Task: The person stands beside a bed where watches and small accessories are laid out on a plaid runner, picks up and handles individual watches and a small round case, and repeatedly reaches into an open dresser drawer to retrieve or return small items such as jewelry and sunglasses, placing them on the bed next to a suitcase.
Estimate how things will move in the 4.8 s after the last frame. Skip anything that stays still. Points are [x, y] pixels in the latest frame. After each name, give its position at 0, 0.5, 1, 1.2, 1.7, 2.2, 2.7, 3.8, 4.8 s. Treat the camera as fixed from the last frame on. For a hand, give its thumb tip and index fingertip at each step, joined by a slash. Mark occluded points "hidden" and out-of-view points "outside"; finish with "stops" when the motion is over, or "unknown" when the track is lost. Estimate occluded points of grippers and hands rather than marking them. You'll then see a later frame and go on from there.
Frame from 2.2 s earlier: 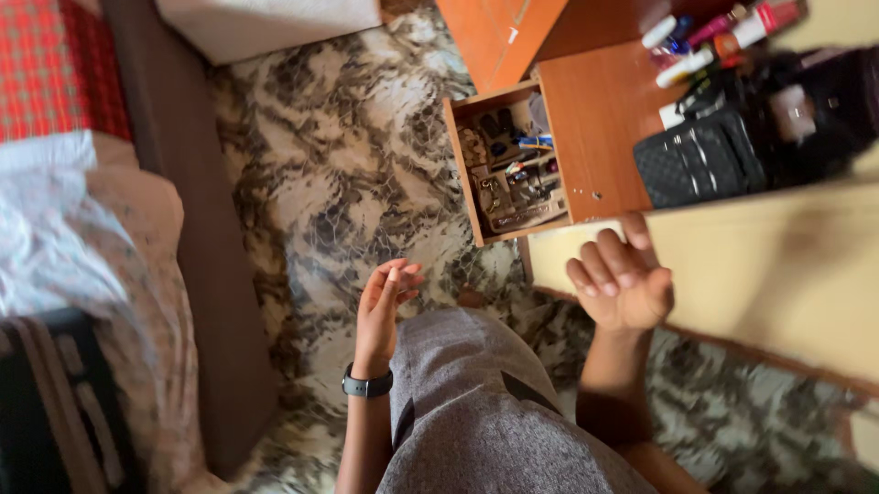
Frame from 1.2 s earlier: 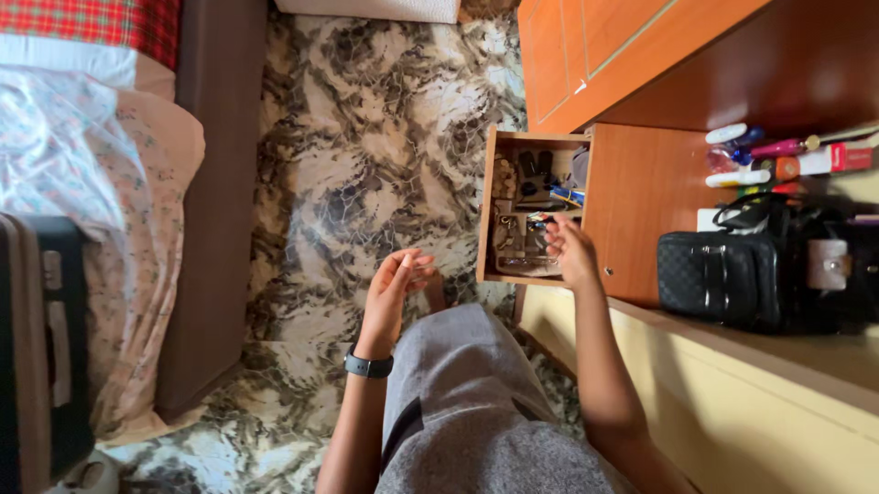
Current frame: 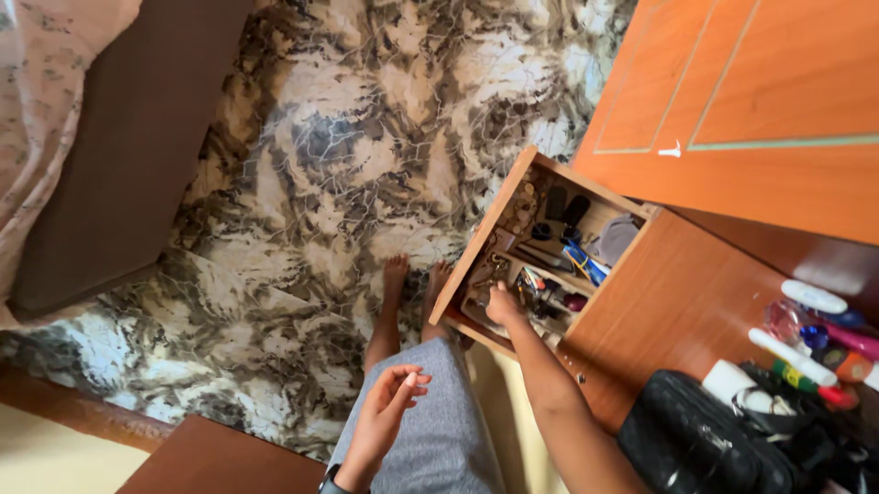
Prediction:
gold wristwatch: hidden hidden [501, 277] [501, 283] [468, 302] [380, 479] outside outside outside
left hand: [409, 377]/[419, 372] [400, 366]/[411, 363] [410, 363]/[422, 358] [417, 359]/[428, 353] [390, 388]/[405, 366] [328, 401]/[410, 372] outside/[395, 451] outside outside
right hand: [493, 304]/[492, 290] [500, 305]/[500, 293] [502, 290]/[502, 290] [497, 292]/[494, 291] [516, 318]/[484, 302] outside outside outside outside

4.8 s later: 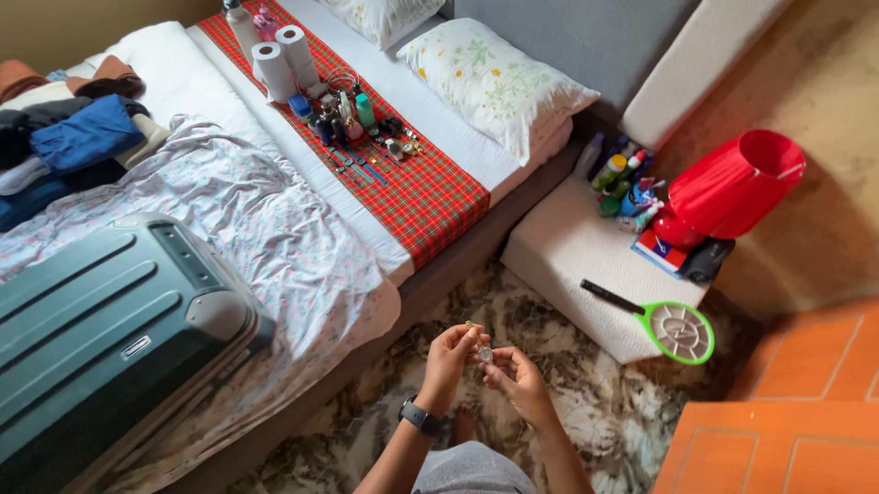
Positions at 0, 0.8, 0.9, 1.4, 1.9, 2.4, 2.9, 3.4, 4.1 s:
gold wristwatch: [482, 349] [454, 163] [447, 149] [412, 100] [416, 138] [394, 131] [381, 121] [389, 124] [396, 118]
left hand: [472, 329]/[482, 329] [453, 201]/[463, 203] [449, 190]/[457, 192] [423, 160]/[431, 164] [414, 208]/[422, 213] [415, 247]/[423, 250] [416, 248]/[427, 250] [414, 246]/[425, 249] [423, 197]/[428, 202]
right hand: [490, 367]/[488, 355] [471, 227]/[470, 225] [464, 214]/[463, 211] [436, 167]/[432, 178] [428, 184]/[427, 193] [401, 166]/[405, 168] [389, 155]/[392, 158] [398, 159]/[399, 158] [456, 227]/[452, 224]

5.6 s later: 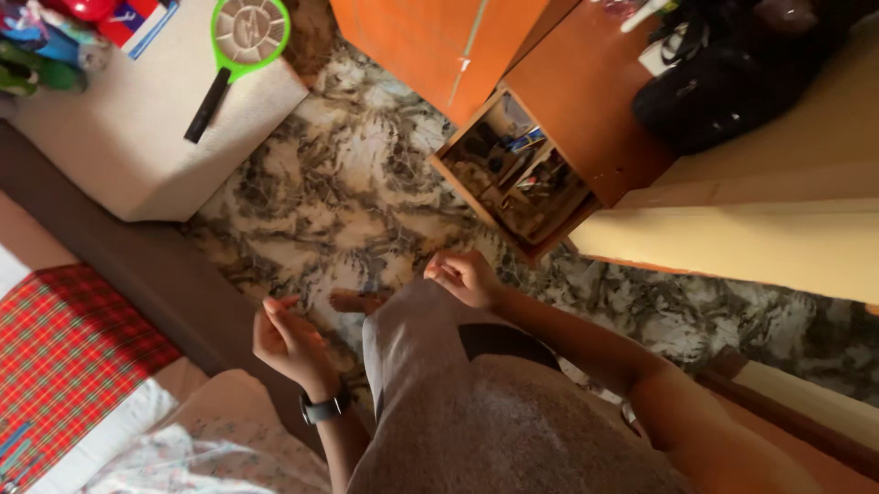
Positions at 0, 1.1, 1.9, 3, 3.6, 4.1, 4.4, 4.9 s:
dark round sunglasses: hidden [498, 90] [498, 90] [498, 90] [494, 74] [487, 88] [505, 119] [573, 215]
left hand: [267, 303]/[298, 303] [493, 322]/[513, 306] [517, 225]/[516, 225] [530, 183]/[530, 183] [534, 208]/[535, 208] [537, 208]/[537, 208] [547, 208]/[542, 210] [581, 263]/[577, 246]
right hand: [425, 275]/[423, 275] [611, 233]/[605, 236] [560, 178]/[561, 180] [513, 85]/[501, 65] [503, 82]/[497, 77] [508, 104]/[496, 88] [547, 103]/[509, 121] [648, 135]/[596, 210]

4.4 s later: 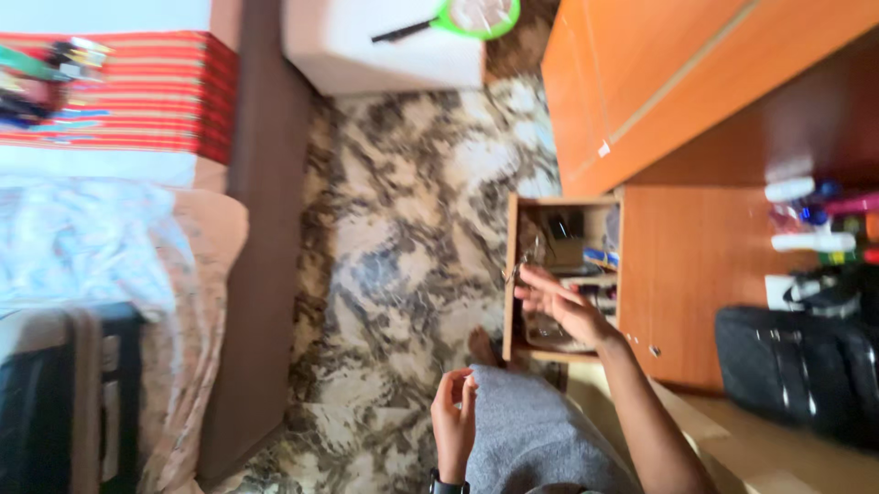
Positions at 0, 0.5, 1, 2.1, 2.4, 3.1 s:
dark round sunglasses: [522, 268] [407, 435] outside [6, 231] outside outside
left hand: [469, 378]/[469, 374] [352, 488]/[378, 466] outside outside outside outside
right hand: [558, 296]/[526, 273] [528, 460]/[420, 459] outside [14, 189]/[54, 198] outside/[20, 159] outside

